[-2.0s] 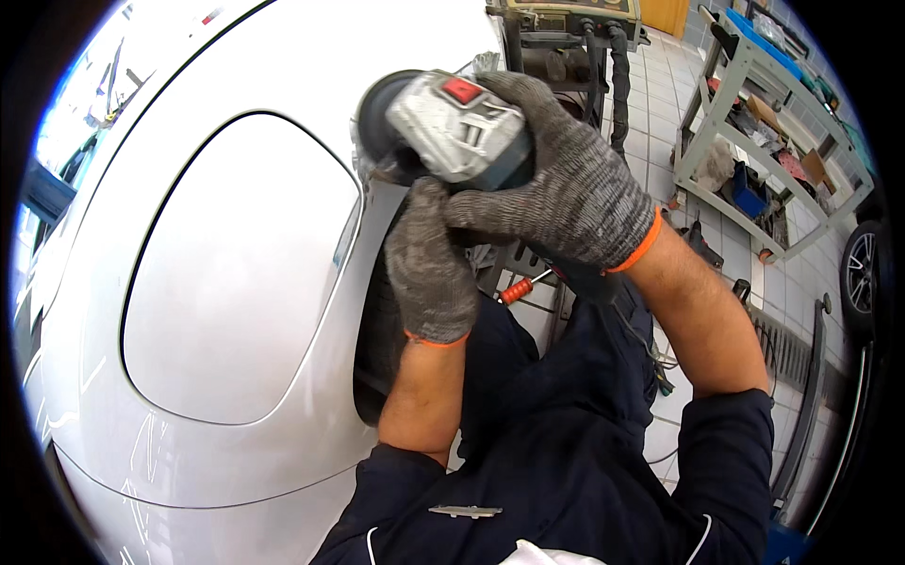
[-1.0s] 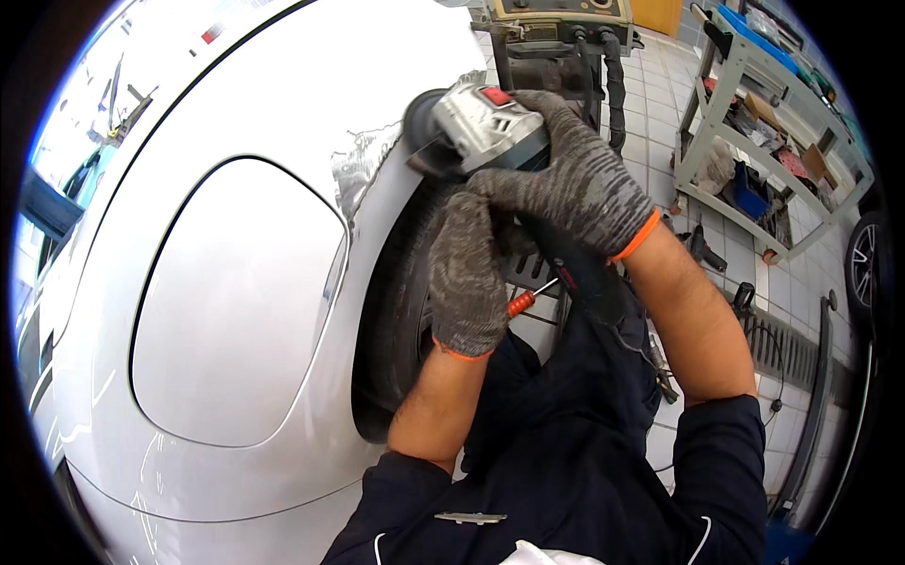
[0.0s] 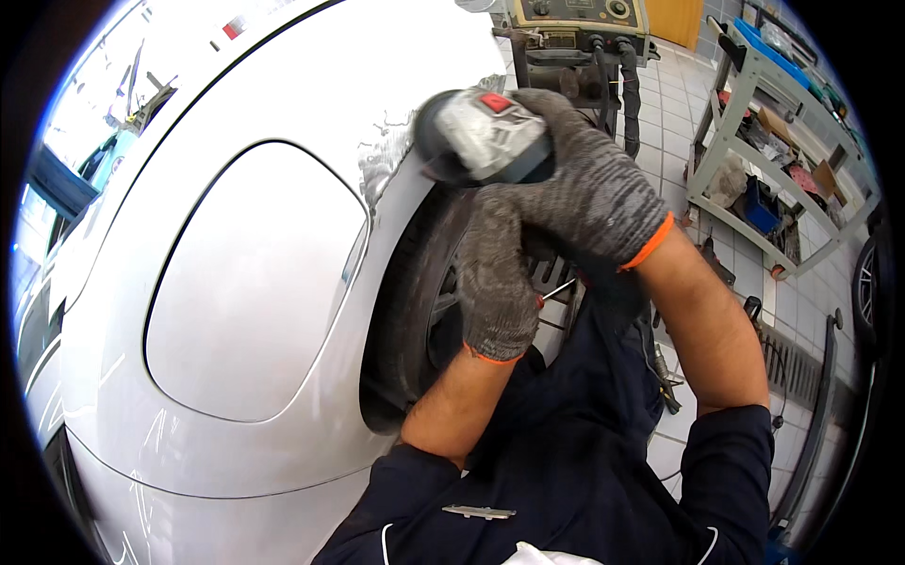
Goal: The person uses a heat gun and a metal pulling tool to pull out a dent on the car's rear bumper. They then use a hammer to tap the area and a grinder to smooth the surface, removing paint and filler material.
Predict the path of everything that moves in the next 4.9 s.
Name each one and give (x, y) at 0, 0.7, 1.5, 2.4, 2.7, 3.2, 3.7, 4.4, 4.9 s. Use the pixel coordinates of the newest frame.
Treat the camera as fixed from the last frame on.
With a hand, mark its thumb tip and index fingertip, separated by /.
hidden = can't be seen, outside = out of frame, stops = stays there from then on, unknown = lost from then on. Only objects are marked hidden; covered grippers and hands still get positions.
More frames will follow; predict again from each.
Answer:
angle grinder: (503, 147) (483, 125) (507, 155) (457, 155) (461, 175) (500, 224) (529, 272) (560, 271) (418, 336)
left hand: (525, 231)/(519, 198) (471, 189)/(504, 166) (485, 232)/(518, 210) (469, 230)/(494, 197) (464, 258)/(504, 232) (496, 291)/(501, 242) (510, 359)/(494, 307) (397, 316)/(406, 259) (497, 413)/(474, 380)
right hand: (486, 202)/(517, 95) (471, 176)/(509, 77) (489, 205)/(518, 101) (454, 212)/(484, 85) (465, 238)/(479, 111) (490, 279)/(513, 161) (510, 316)/(534, 238) (558, 270)/(563, 247) (440, 386)/(438, 294)

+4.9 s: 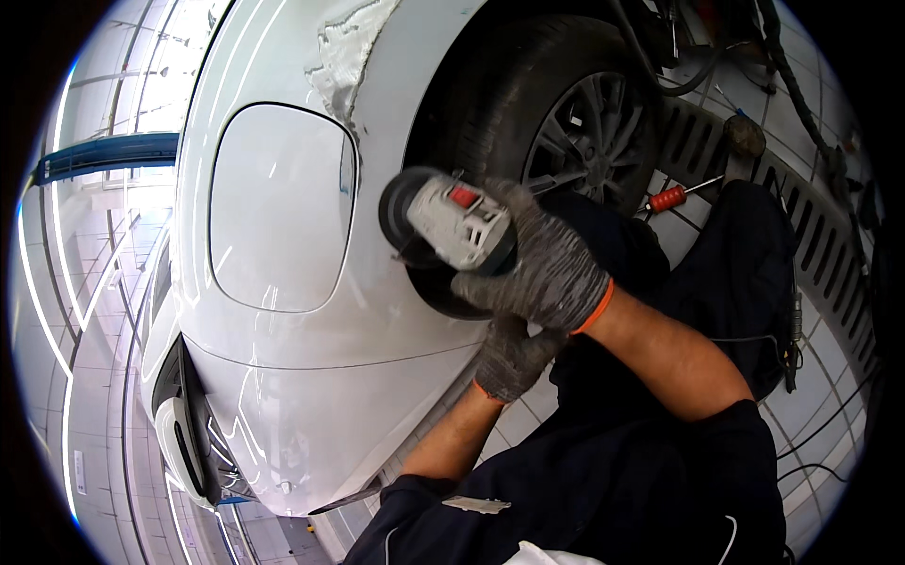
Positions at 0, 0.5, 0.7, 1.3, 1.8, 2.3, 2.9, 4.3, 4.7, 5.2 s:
angle grinder: (470, 232) (492, 192) (470, 248) (463, 261) (495, 143) (504, 99) (711, 117) (506, 157) (488, 146) (491, 100)
left hand: (566, 328)/(549, 283) (578, 293)/(555, 250) (580, 292)/(566, 259) (579, 289)/(566, 254) (577, 243)/(571, 207) (601, 228)/(587, 177) (467, 59)/outside (542, 248)/(522, 204) (479, 182)/(507, 139) (477, 146)/(504, 97)
right hand: (463, 294)/(485, 187) (466, 261)/(492, 163) (471, 285)/(478, 189) (478, 295)/(471, 196) (493, 195)/(521, 102) (495, 166)/(530, 61) (715, 107)/(723, 90) (493, 219)/(515, 110) (495, 220)/(505, 104) (491, 178)/(501, 56)

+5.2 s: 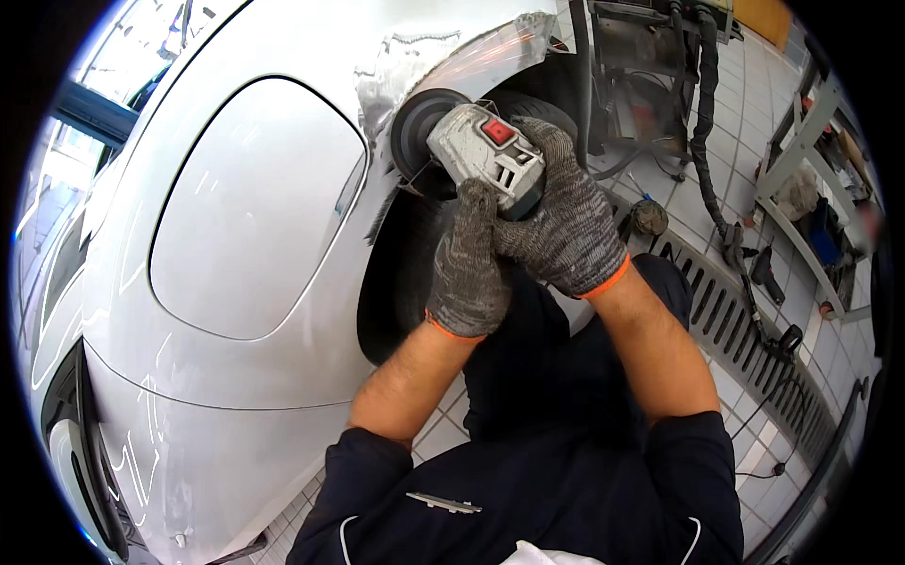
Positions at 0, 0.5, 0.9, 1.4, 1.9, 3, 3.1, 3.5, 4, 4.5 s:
angle grinder: (498, 167) (505, 157) (513, 167) (514, 136) (525, 158) (513, 170) (509, 188) (500, 194) (505, 185) (481, 181)
left hand: (486, 204)/(499, 166) (475, 176)/(516, 150) (492, 175)/(521, 154) (493, 156)/(526, 141) (506, 161)/(530, 148) (508, 208)/(513, 182) (500, 206)/(512, 183) (489, 203)/(505, 182) (478, 190)/(512, 172) (457, 210)/(492, 182)
right hand: (478, 234)/(516, 133) (489, 217)/(529, 123) (499, 217)/(539, 135) (496, 201)/(541, 112) (506, 204)/(550, 133) (491, 223)/(539, 142) (489, 230)/(533, 148) (482, 234)/(521, 148) (486, 236)/(531, 151) (473, 254)/(513, 152)

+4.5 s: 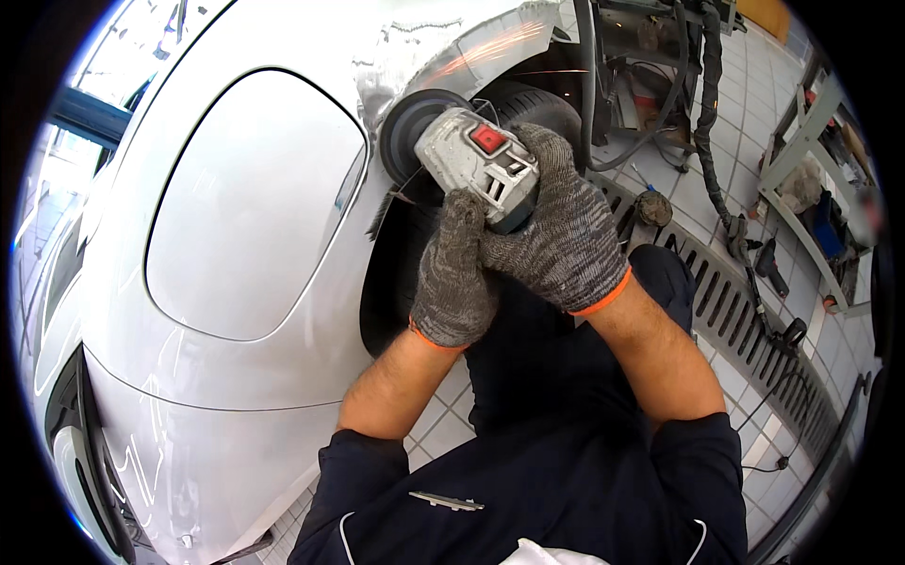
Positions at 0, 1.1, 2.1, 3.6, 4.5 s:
angle grinder: (488, 172) (479, 186) (469, 211) (449, 254) (471, 231)
left hand: (464, 203)/(499, 174) (443, 212)/(495, 170) (448, 241)/(493, 193) (419, 282)/(466, 230) (478, 305)/(476, 258)
right hand: (479, 249)/(520, 143) (474, 254)/(507, 139) (472, 271)/(498, 164) (460, 314)/(473, 202) (455, 303)/(479, 206)

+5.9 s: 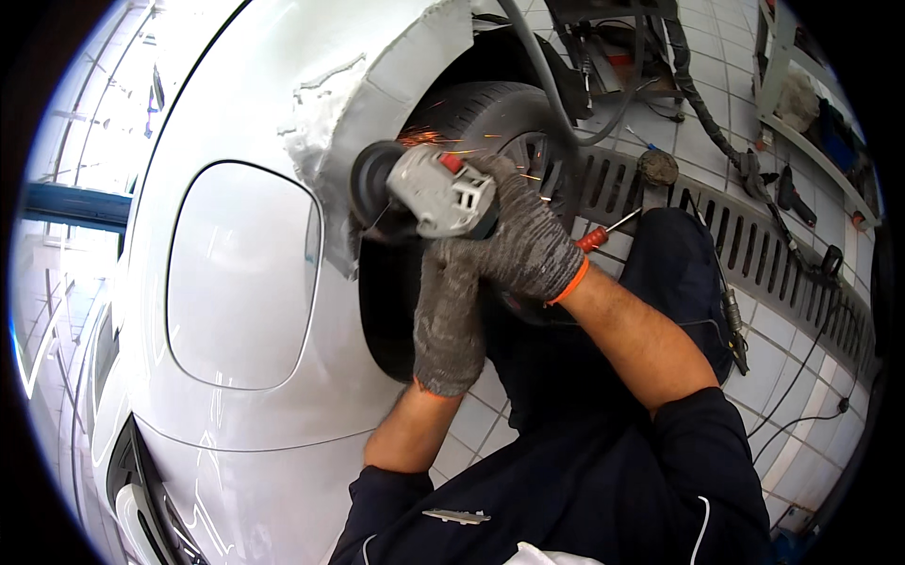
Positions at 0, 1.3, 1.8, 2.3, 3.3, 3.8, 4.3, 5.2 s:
angle grinder: (452, 198) (457, 175) (800, 252) (795, 383) (796, 322) stops
slide hammer dent puller with red grip: (604, 233) (604, 233) (604, 233) (604, 233) (571, 250) (590, 248) (609, 243) (514, 93)
black welding gun with cable: (830, 264) (830, 264) (830, 264) (830, 264) (824, 251) (828, 279) (867, 324) (755, 259)
left hand: (482, 293)/(462, 248) (501, 255)/(498, 229) (666, 297)/(671, 256) (682, 252)/(677, 251) (589, 219)/(579, 213) (597, 248)/(589, 246) (600, 257)/(594, 259) (589, 100)/(602, 134)
right hand: (444, 262)/(460, 171) (449, 234)/(477, 137) (787, 269)/(822, 224) (785, 406)/(809, 382) (825, 261)/(831, 263) (828, 302)/(831, 299) unknown

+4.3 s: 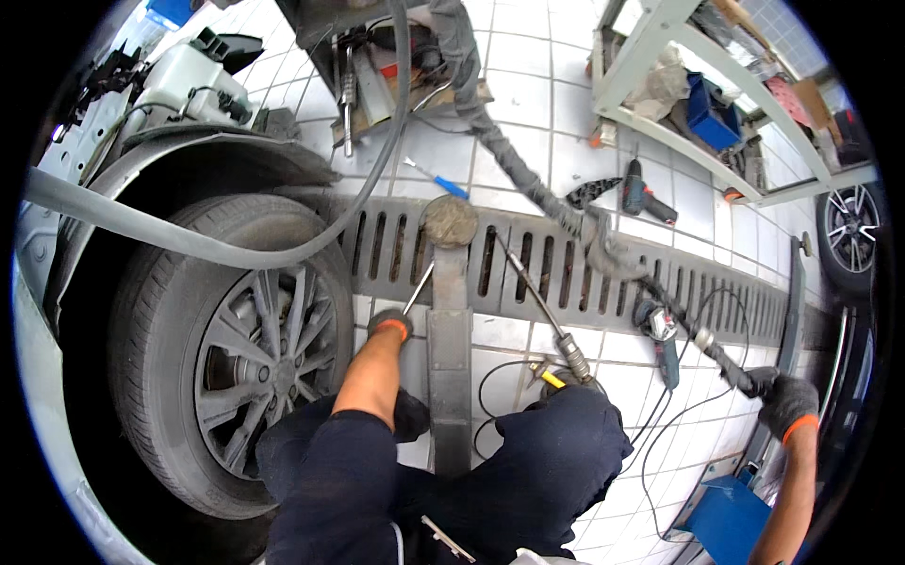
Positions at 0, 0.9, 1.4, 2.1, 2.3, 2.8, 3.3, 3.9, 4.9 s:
slide hammer dent puller with red grip: (412, 299) (134, 548) hidden (280, 560) (285, 561) (304, 551) (264, 546) stops
black welding gun with cable: (766, 384) (561, 524) outside (571, 532) (571, 526) (555, 525) (532, 527) (524, 532) (535, 529)
left hand: (403, 324)/(398, 324) (187, 559)/(233, 558) unknown
right hand: (769, 410)/(776, 391) (576, 495)/(541, 461) (574, 558)/(527, 540) (612, 500)/(593, 459) (602, 502)/(570, 469) (612, 466)/(595, 497) (589, 439)/(574, 473) (584, 442)/(563, 470) (612, 453)/(580, 469)

